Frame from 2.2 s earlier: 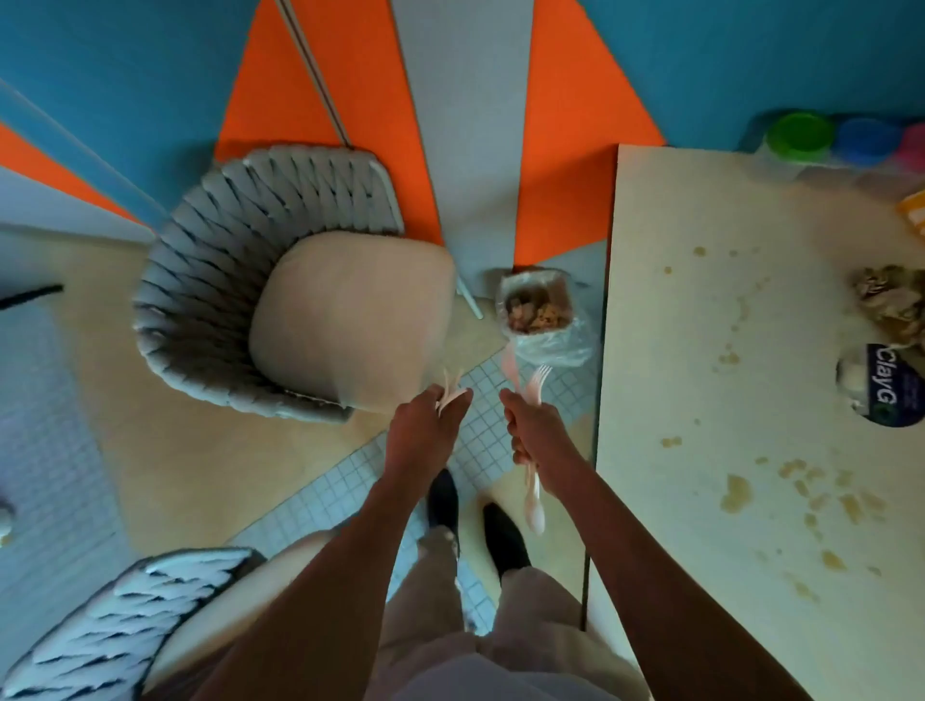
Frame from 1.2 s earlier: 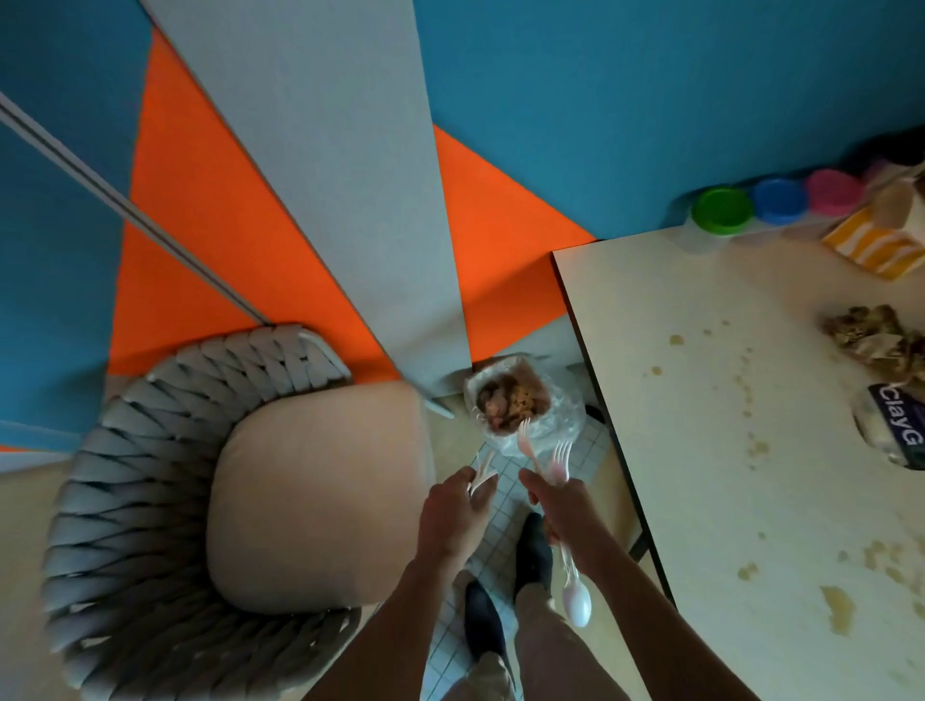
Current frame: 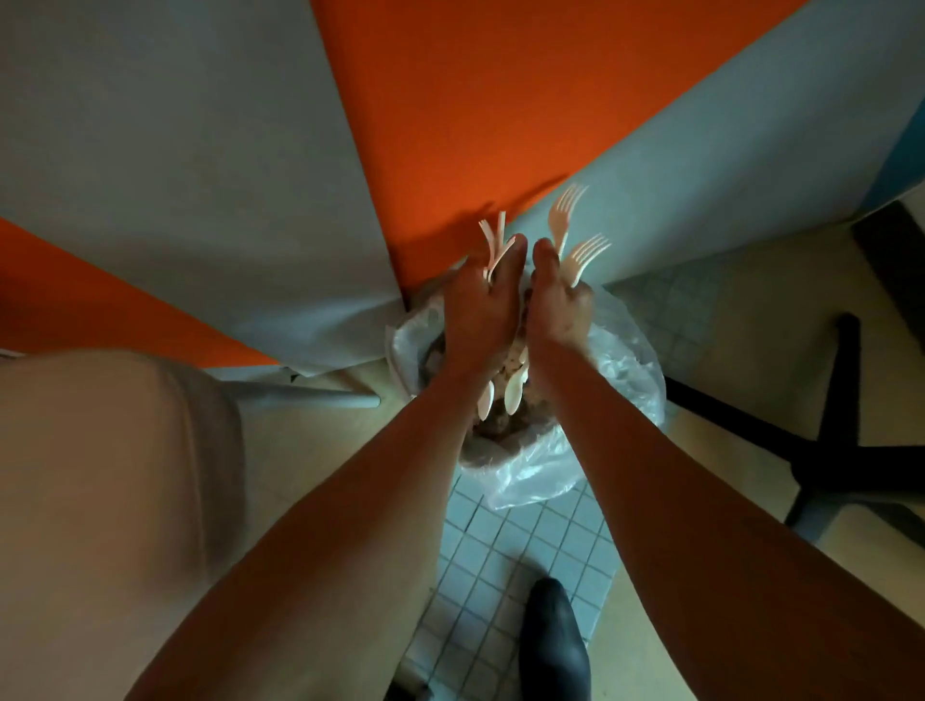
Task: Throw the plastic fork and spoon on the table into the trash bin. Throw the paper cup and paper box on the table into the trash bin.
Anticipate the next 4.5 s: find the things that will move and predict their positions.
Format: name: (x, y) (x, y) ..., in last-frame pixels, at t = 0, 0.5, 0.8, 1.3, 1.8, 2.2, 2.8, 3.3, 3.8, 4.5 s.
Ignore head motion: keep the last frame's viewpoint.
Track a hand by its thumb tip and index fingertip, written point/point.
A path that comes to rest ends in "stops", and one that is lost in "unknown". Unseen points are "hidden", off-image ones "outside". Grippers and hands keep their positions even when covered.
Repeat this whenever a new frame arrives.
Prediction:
bunch of white plastic cutlery: (494, 260) (486, 337) (485, 343) (512, 370) (512, 370) (512, 370) (512, 370) hidden hidden hidden
bunch of plastic forks and spoons: (561, 275) (510, 339) (508, 351) (522, 371) (522, 371) (522, 371) (522, 371) hidden hidden hidden
left hand: (510, 245)/(512, 278) (500, 357)/(491, 361) (498, 372)/(500, 379) (469, 596)/(421, 449) unknown
right hand: (541, 248)/(524, 283) (489, 347)/(488, 373) (515, 364)/(507, 363) (630, 625)/(578, 508) unknown

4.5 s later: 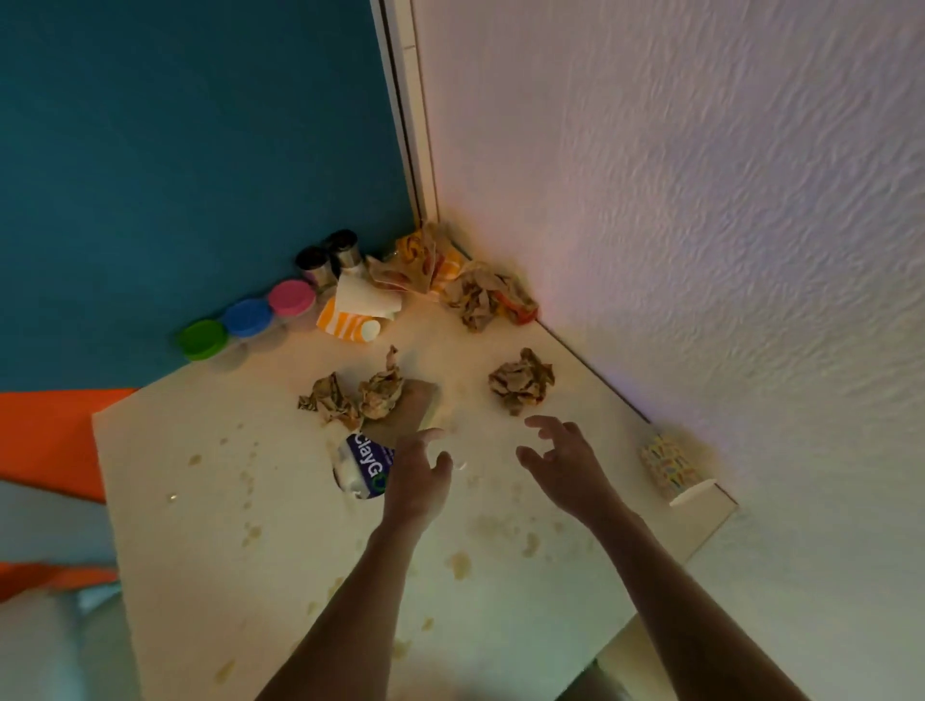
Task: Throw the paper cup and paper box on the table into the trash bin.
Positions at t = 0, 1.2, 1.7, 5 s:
orange-striped paper cup: (348, 324) (340, 317) (338, 324) (475, 295)
white paper container: (367, 298) (361, 297) (362, 310) (528, 366)
left hand: (445, 453)/(445, 432) (347, 315)/(324, 319) (345, 318)/(309, 324) (463, 253)/(448, 250)
right hand: (519, 448)/(525, 419) (382, 299)/(374, 273) (386, 321)/(369, 286) (530, 308)/(520, 314)

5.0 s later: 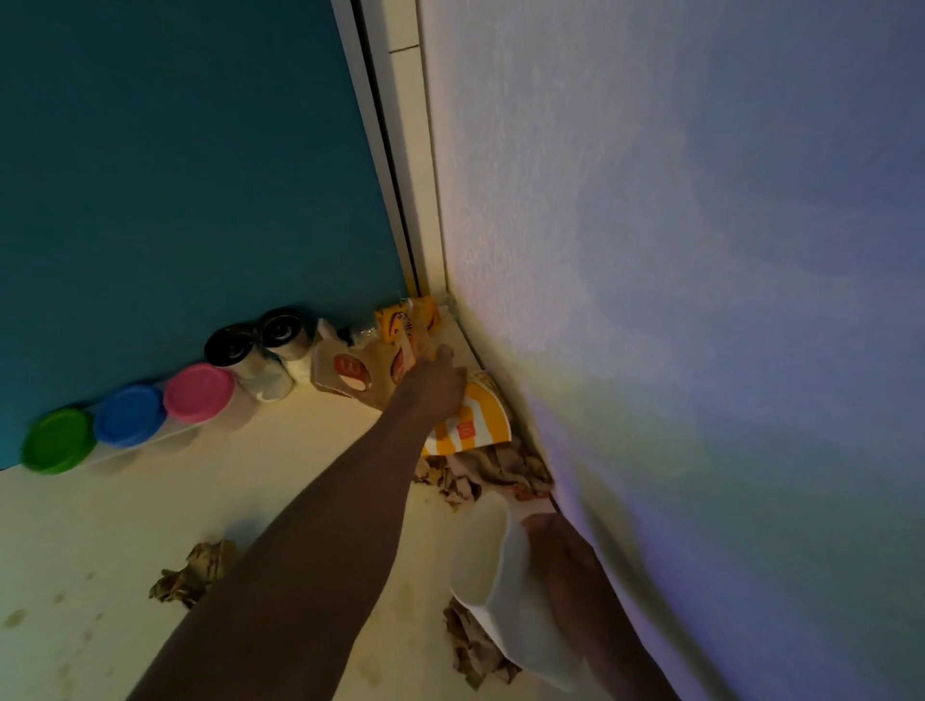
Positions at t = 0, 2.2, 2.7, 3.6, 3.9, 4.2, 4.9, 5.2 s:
orange-striped paper cup: (470, 419) (486, 409) (473, 406) (499, 502) (516, 588) (530, 623) (485, 583) (469, 565)
orange-striped paper cup: (509, 510) (509, 510) (509, 510) (509, 510) (500, 499) (491, 489) (446, 457) (440, 440)
white paper container: (513, 593) hidden hidden outside outside outside outside outside
crumpled brown and red paper: (484, 474) (484, 474) (484, 474) (484, 474) (484, 474) (484, 474) (389, 496) (350, 505)
left hand: (460, 364)/(444, 347) (528, 423)/(462, 388) (511, 422)/(460, 371) (552, 540)/(484, 441) (583, 555)/(523, 509) (567, 564)/(570, 532) (509, 527)/(505, 495) (488, 506)/(482, 482)
right hand: (531, 526)/(512, 533) outside outside outside outside outside outside outside

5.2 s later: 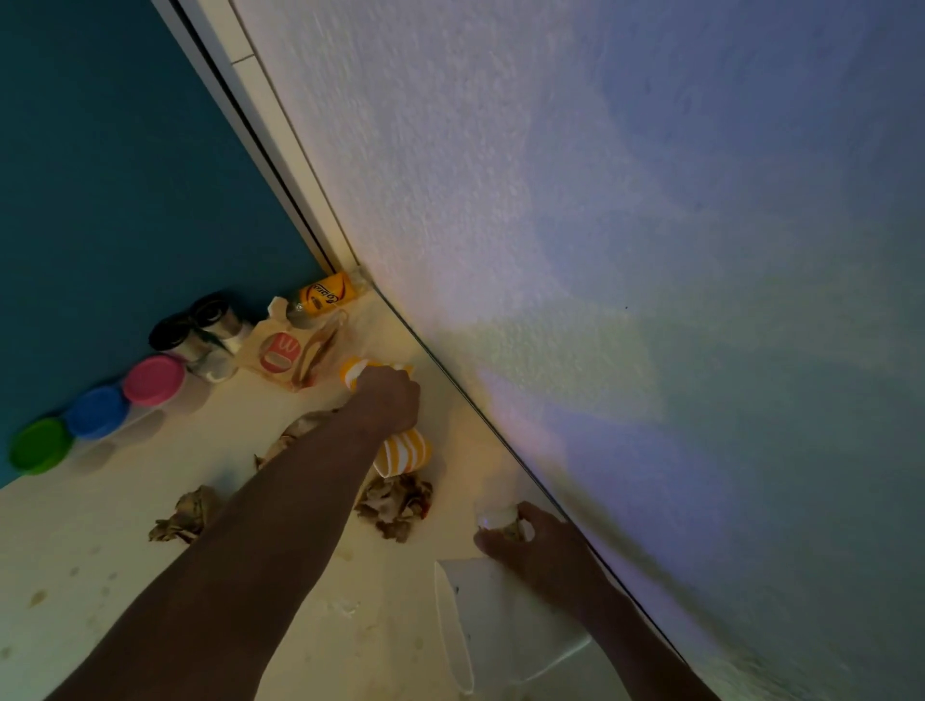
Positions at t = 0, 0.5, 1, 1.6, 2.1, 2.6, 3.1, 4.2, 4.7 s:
orange-striped paper cup: (402, 451) (399, 436) (378, 437) (359, 506) outside outside outside outside outside
orange-striped paper cup: (369, 374) (378, 370) (378, 366) (345, 402) (192, 691) outside outside outside outside
white paper container: (506, 624) (502, 597) (485, 571) (465, 579) outside outside outside outside outside
small patterned paper cup: (504, 523) (493, 511) (481, 489) (455, 501) outside hidden hidden hidden hidden
crumpled brown and red paper: (301, 434) (347, 401) (347, 401) (347, 401) (347, 401) (347, 401) (347, 401) (347, 401) hidden
left hand: (405, 402)/(402, 390) (407, 396)/(385, 378) (369, 382)/(365, 354) (316, 434)/(304, 398) outside outside outside outside outside
right hand: (478, 532)/(497, 525) (468, 521)/(489, 518) (457, 498)/(481, 502) (424, 513)/(455, 489) outside outside outside outside outside

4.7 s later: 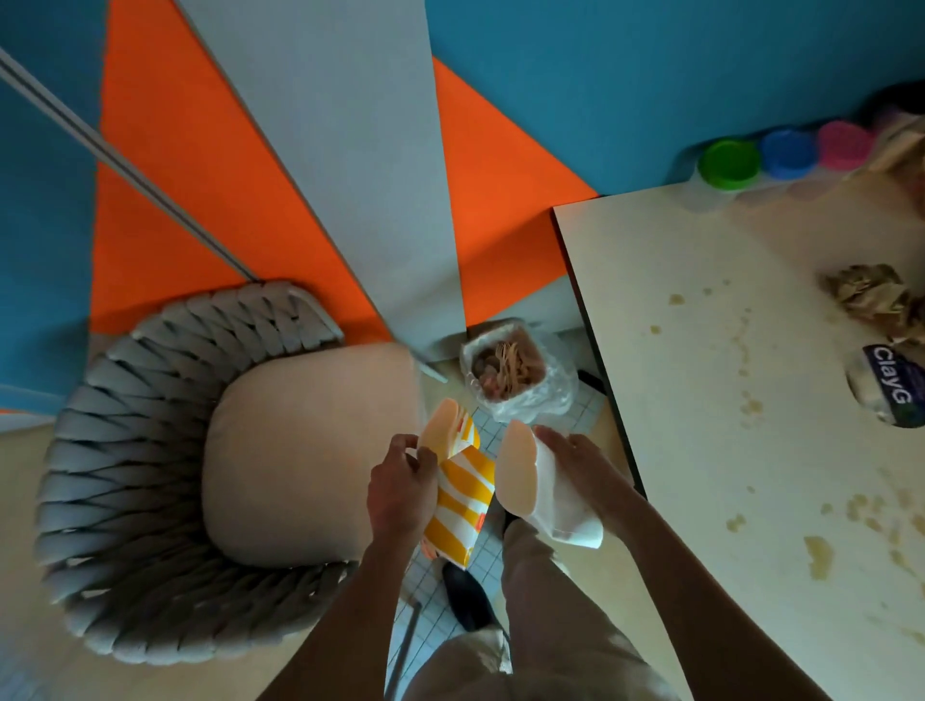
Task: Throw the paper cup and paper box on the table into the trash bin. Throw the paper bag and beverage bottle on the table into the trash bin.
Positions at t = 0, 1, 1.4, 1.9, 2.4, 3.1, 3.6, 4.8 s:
orange-striped paper cup: (460, 504) (499, 381) (508, 379) (502, 368) (512, 387) hidden hidden hidden
orange-striped paper cup: (448, 431) (491, 337) (497, 340) (493, 339) (496, 348) (491, 361) (479, 363) hidden
white paper container: (546, 487) (520, 364) (519, 359) (509, 359) (508, 359) (501, 382) (490, 391) (490, 391)
left hand: (424, 447)/(426, 445) (480, 350)/(478, 338) (490, 351)/(482, 344) (499, 346)/(498, 339) (499, 352)/(495, 346) (489, 375)/(486, 364) (484, 388)/(480, 373) (489, 428)/(481, 383)
right hand: (540, 426)/(541, 446) (526, 345)/(529, 350) (519, 349)/(517, 355) (524, 353)/(524, 363) (519, 356)/(523, 364) (499, 386)/(501, 388) (494, 389)/(489, 385) (553, 419)/(567, 395)

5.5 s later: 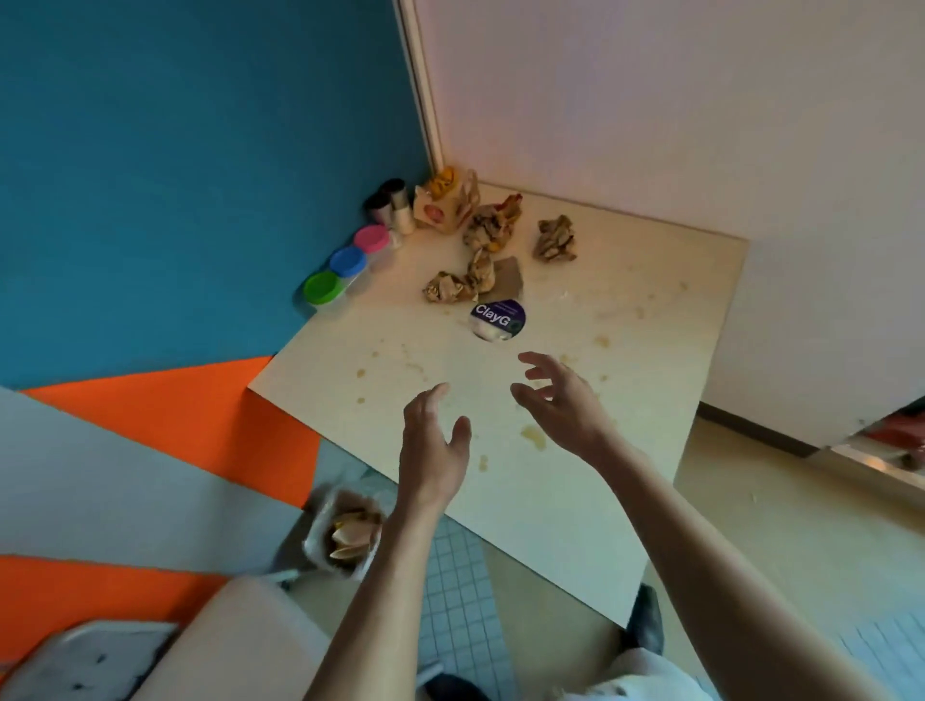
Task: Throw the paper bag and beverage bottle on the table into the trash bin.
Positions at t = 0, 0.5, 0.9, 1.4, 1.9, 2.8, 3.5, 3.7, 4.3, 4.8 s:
brown paper bag with red logo: (445, 204) (445, 204) (445, 204) (445, 204) (445, 204) (445, 204) (443, 206) (434, 200) (486, 185) (529, 190)
plastic bottle with orange label: (442, 182) (442, 182) (442, 182) (442, 182) (442, 182) (432, 183) (441, 172) (451, 150) (499, 159) (533, 167)
left hand: (463, 420)/(447, 384) (593, 344)/(576, 319) (586, 288)/(567, 273) (559, 209)/(542, 201) (519, 181)/(499, 181) (437, 218)/(410, 229) (423, 206)/(410, 215) (415, 204)/(406, 212) (495, 203)/(488, 191) (539, 187)/(520, 188)
right hand: (516, 385)/(520, 356) (662, 323)/(654, 300) (657, 265)/(648, 246) (602, 181)/(591, 167) (553, 143)/(540, 138) (435, 176)/(424, 170) (452, 178)/(445, 164) (458, 155)/(454, 144) (501, 145)/(490, 161) (537, 158)/(517, 169)

